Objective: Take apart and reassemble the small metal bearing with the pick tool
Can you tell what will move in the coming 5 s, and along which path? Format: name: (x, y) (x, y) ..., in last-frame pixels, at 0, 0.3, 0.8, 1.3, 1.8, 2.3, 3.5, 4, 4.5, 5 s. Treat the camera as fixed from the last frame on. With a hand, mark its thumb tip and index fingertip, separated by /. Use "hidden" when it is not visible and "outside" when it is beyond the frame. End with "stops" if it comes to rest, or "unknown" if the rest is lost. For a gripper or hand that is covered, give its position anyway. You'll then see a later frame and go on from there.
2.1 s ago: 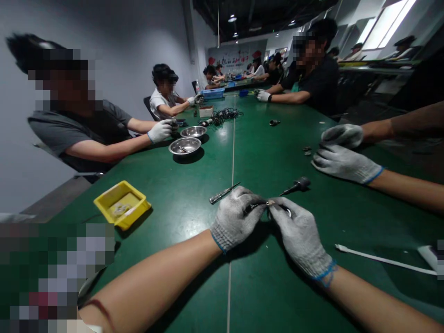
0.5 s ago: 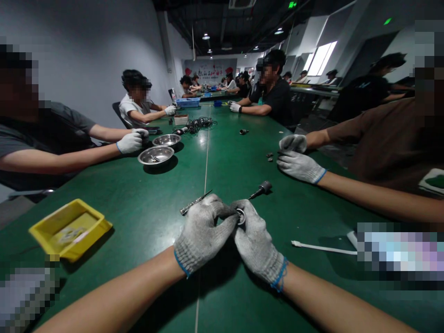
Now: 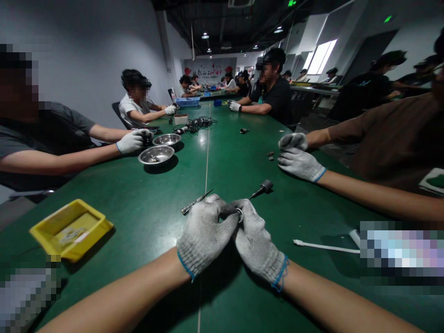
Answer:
silver bearing cup with thick shaft: (238, 215) (236, 215) (239, 213) (239, 214) (233, 216) (232, 219) (231, 221) (232, 222) (231, 223) (240, 219)
left hand: (233, 213)/(235, 220) (232, 213)/(235, 218) (240, 220)/(237, 217) (239, 227)/(239, 215) (221, 216)/(231, 208) (222, 224)/(233, 218) (224, 226)/(235, 220) (223, 229)/(236, 221) (220, 225)/(231, 217) (226, 224)/(230, 216)
right hand: (235, 221)/(227, 212) (236, 222)/(225, 212) (237, 227)/(228, 212) (229, 225)/(227, 214) (227, 225)/(223, 211) (224, 230)/(220, 215) (223, 234)/(217, 217) (223, 233)/(217, 216) (223, 234)/(218, 215) (228, 218)/(227, 204)

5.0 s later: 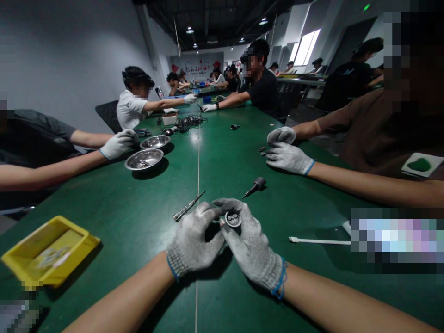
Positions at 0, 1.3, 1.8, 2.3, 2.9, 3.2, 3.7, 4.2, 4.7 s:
silver bearing cup with thick shaft: (233, 220) hidden hidden (124, 204) stops
dark bearing cup with pointed shaft: (258, 184) (258, 184) (258, 184) (258, 184) (259, 183) (258, 182) (243, 206) (245, 206) (242, 210)
right hand: (222, 219)/(220, 205) (248, 198)/(244, 192) (248, 197)/(245, 191) (262, 194)/(254, 189) (274, 193)/(265, 186) (272, 191)/(265, 184) (246, 192)/(241, 205) (251, 189)/(244, 207) (247, 197)/(242, 213)

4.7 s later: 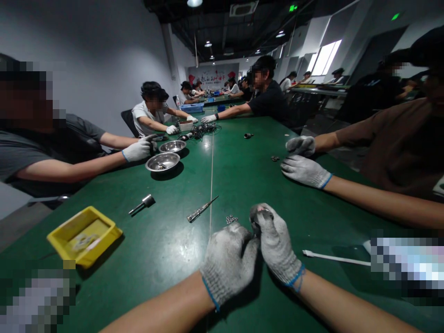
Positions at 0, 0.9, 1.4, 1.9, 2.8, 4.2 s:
dark bearing cup with pointed shaft: (257, 217) (261, 215) (260, 213) (259, 212) (258, 216) (255, 229)
left hand: (253, 239)/(252, 251) (244, 225)/(245, 231) (242, 225)/(241, 234) (226, 211)/(229, 217) (225, 222)/(226, 229) (246, 226)/(254, 231)
right hand: (262, 205)/(255, 222) (271, 206)/(255, 215) (268, 205)/(254, 213) (267, 200)/(252, 213) (239, 211)/(247, 216) (238, 231)/(238, 232)

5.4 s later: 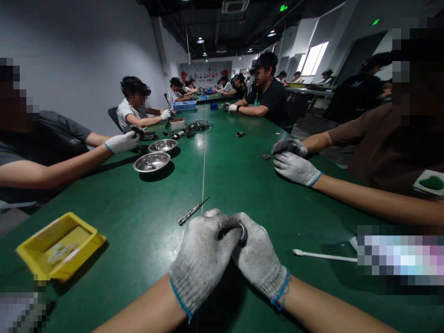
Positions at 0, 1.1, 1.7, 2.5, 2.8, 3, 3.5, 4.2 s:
dark bearing cup with pointed shaft: (241, 232) (244, 213) hidden hidden hidden hidden hidden hidden
left hand: (234, 230)/(243, 234) (214, 213)/(219, 214) (216, 215)/(221, 216) (220, 218)/(225, 219) stops
right hand: (229, 231)/(224, 230) (235, 212)/(232, 206) (225, 212)/(225, 220) (226, 216)/(224, 222) stops

